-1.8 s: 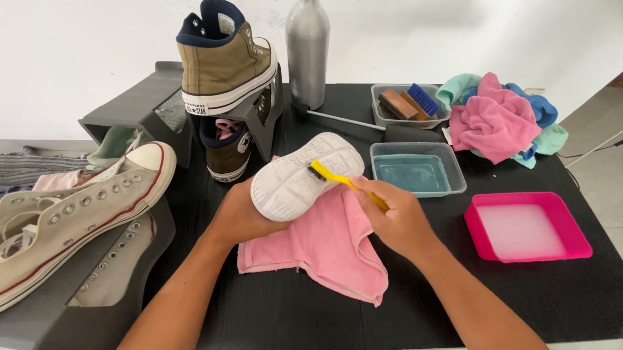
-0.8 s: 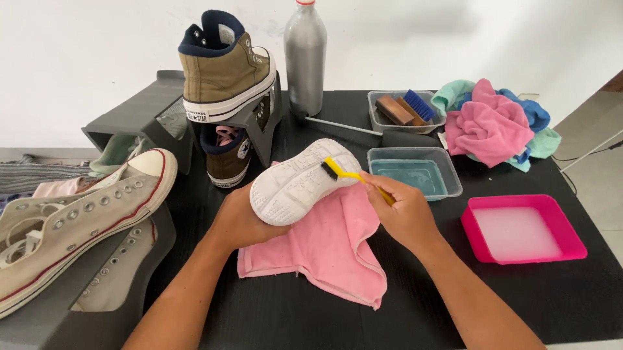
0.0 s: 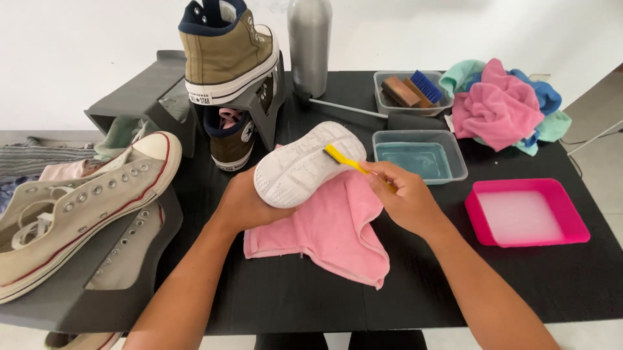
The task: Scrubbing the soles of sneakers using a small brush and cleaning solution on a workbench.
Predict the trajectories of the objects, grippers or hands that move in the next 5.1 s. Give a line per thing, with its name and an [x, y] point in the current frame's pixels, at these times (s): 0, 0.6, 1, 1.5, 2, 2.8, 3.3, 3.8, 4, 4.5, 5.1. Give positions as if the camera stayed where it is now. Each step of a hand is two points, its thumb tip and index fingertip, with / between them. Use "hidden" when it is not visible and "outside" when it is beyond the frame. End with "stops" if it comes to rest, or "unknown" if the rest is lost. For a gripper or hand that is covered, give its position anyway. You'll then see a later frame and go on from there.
small yellow brush: [354, 165] [359, 159] [358, 162] [358, 163] [345, 173] [345, 175] [354, 167] [351, 170] [347, 172] [355, 167] [343, 177]
left hand: [300, 205]/[283, 163] [300, 203]/[284, 161] [298, 203]/[284, 164] [298, 207]/[284, 162] [291, 212]/[286, 168] [287, 223]/[284, 173] stops
right hand: [370, 173]/[361, 162] [378, 170]/[366, 163] [378, 168]/[371, 183] [374, 175]/[377, 192] [364, 179]/[372, 205] [364, 186]/[367, 206] [364, 183]/[375, 203] [363, 181]/[376, 209] [364, 185]/[378, 212] [366, 175]/[382, 206] [359, 190]/[370, 220]

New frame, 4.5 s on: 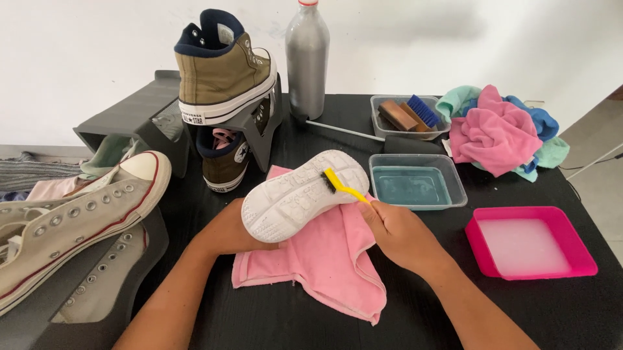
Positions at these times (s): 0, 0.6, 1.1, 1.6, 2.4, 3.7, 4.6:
small yellow brush: [351, 192] [339, 201] [342, 193] [342, 192] [341, 193] [361, 180] [354, 182]
right hand: [362, 200]/[380, 233] [355, 216]/[367, 248] [358, 202]/[365, 232] [356, 210]/[368, 228] [357, 206]/[368, 230] [375, 197]/[366, 181] [372, 194]/[367, 213]

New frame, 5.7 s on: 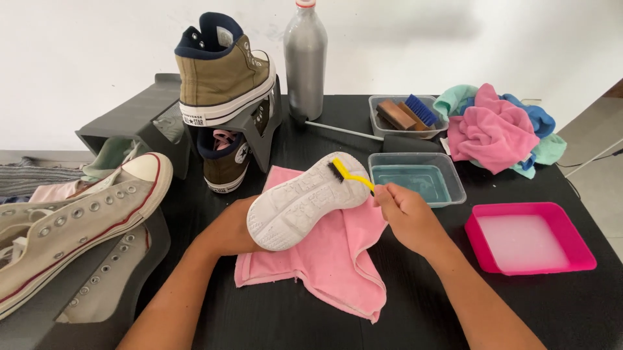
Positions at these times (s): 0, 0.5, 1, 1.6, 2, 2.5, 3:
white sneaker: [307, 200] [305, 193] [303, 189] stops
small yellow brush: [357, 179] [365, 175] [364, 176] [434, 159] [426, 180] [403, 192] [397, 190]
left hand: [282, 250]/[282, 203] [279, 244]/[275, 198] [285, 231]/[277, 185] [282, 227]/[277, 179] stops
right hand: [381, 189]/[377, 211] [385, 182]/[388, 208] [389, 187]/[373, 181] [452, 173]/[442, 161] [437, 190]/[429, 181] [423, 196]/[411, 194] [415, 197]/[402, 195]

